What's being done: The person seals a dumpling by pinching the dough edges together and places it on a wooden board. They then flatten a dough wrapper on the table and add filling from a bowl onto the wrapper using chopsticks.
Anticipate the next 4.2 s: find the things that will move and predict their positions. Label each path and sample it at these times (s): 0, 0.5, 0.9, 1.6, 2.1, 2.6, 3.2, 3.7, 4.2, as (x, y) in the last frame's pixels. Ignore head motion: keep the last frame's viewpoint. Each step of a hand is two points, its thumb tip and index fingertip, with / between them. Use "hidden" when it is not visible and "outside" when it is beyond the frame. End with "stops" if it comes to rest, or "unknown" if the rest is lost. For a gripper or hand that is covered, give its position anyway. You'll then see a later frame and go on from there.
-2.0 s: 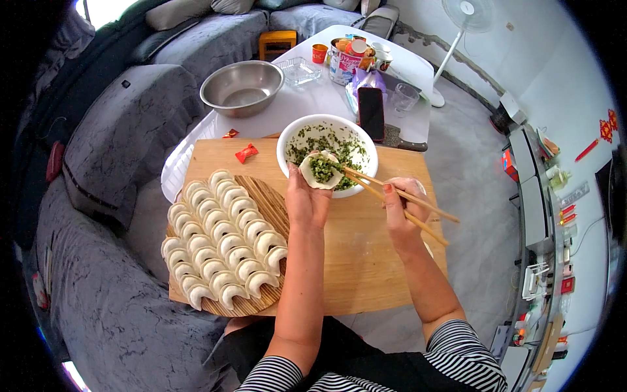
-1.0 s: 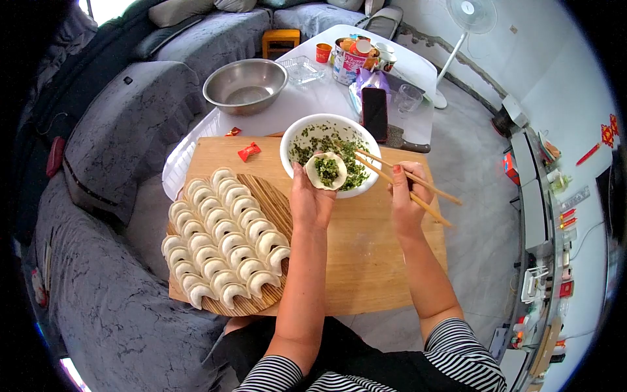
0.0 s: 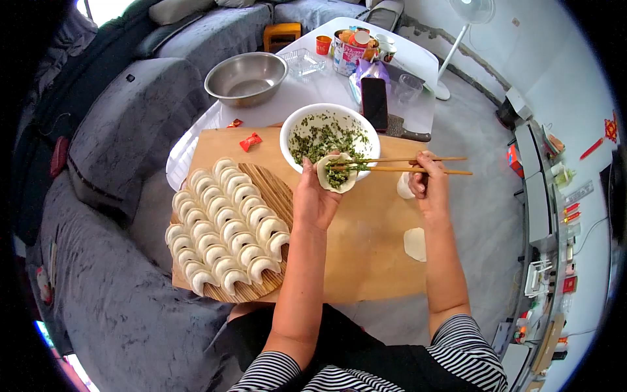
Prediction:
dumpling with green filling: (337, 172) (352, 203) (349, 212) (343, 216) (357, 228) (383, 239) (389, 239) (390, 237) (377, 234)
pair of wooden chopsticks: (400, 166) (413, 196) (407, 191) (383, 157) stops
left hand: (305, 161)/(332, 151) (319, 186)/(353, 183) (315, 196)/(348, 192) (316, 200)/(345, 198) (331, 208)/(360, 210) (362, 213)/(390, 221) (367, 211)/(394, 220) (371, 211)/(397, 219) (357, 211)/(382, 216)
right hand: (421, 153)/(419, 164) (429, 180)/(431, 190) (429, 178)/(430, 187) (389, 148)/(390, 154) (384, 168)/(382, 177) (399, 215)/(391, 218) (402, 227)/(401, 227) (406, 233)/(404, 226) (400, 240)/(403, 236)

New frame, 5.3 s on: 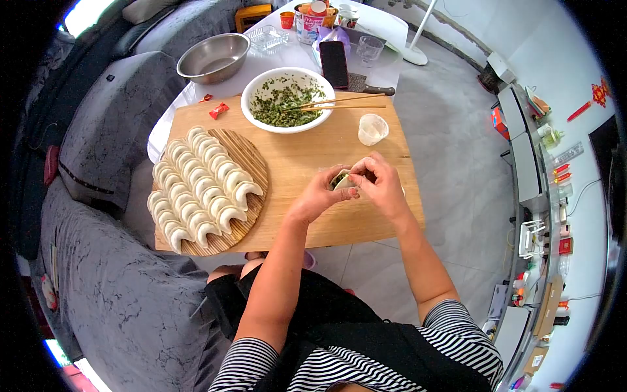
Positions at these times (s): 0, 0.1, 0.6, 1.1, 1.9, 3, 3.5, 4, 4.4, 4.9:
dumpling with green filling: (343, 181) (343, 181) (346, 178) (342, 173) (333, 160) stops
left hand: (357, 187)/(357, 174) (356, 187)/(356, 172) (353, 185)/(354, 168) (347, 179)/(350, 167) (332, 162)/(336, 152) (332, 159)/(336, 150) stops
right hand: (353, 177)/(355, 176) (353, 175)/(354, 175) (365, 175)/(351, 170) (374, 172)/(358, 168) (349, 167)/(356, 157) (360, 165)/(357, 159) (348, 159)/(350, 157) (348, 157)/(350, 157) stops

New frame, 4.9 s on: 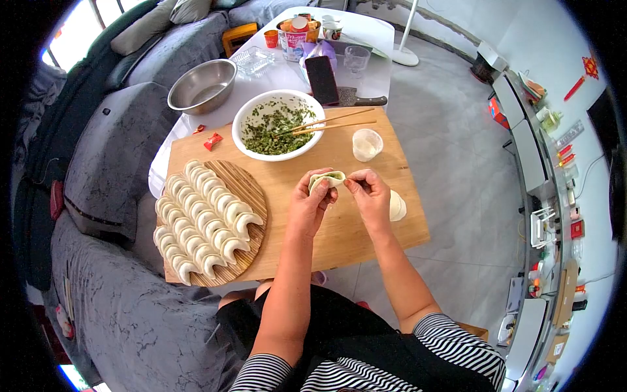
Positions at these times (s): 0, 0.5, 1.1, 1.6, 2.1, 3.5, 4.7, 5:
left hand: (326, 180)/(329, 170) (328, 180)/(331, 171) (331, 183)/(333, 172) (331, 182)/(335, 173) (334, 183)/(337, 174) stops

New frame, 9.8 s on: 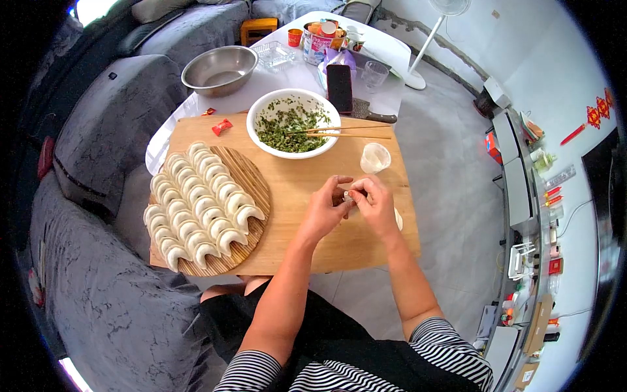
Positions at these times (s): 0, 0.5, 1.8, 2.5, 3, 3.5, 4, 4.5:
dumpling with green filling: (348, 198) (348, 205) (356, 202) (352, 205) (356, 203) (354, 205) (350, 208) (339, 211)
left hand: (351, 202)/(350, 182) (351, 202)/(349, 181) (340, 192)/(335, 198) (339, 191)/(333, 198) (342, 196)/(338, 196) (343, 197)/(339, 198) (343, 200)/(339, 200) (333, 197)/(328, 199)
right hand: (353, 193)/(355, 191) (346, 193)/(344, 185) (360, 198)/(354, 198) (356, 199)/(351, 199) (349, 210)/(349, 198) (348, 211)/(349, 193) (343, 215)/(344, 192) (341, 216)/(339, 191)

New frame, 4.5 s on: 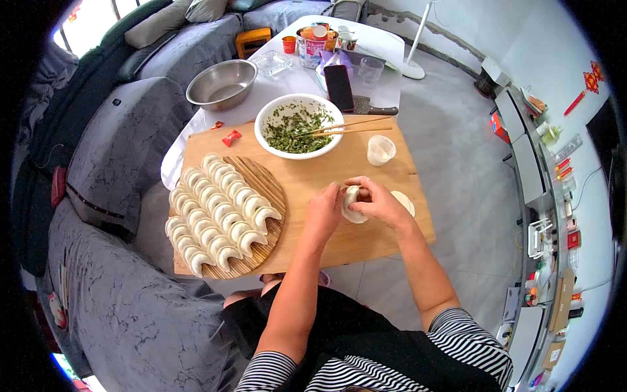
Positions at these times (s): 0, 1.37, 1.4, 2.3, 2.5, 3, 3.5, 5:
dumpling with green filling: (351, 203) (337, 203) (338, 203) (306, 181) (267, 156) (235, 162) stops
left hand: (343, 191)/(339, 193) (336, 197)/(333, 195) (336, 197)/(332, 195) (298, 189)/(296, 193) (293, 191)/(292, 195) (317, 208)/(320, 209) (319, 206)/(322, 206) (321, 208)/(324, 203)
right hand: (352, 207)/(348, 184) (340, 214)/(334, 201) (340, 216)/(334, 204) (314, 179)/(300, 173) (273, 155)/(258, 151) (239, 158)/(230, 161) stops

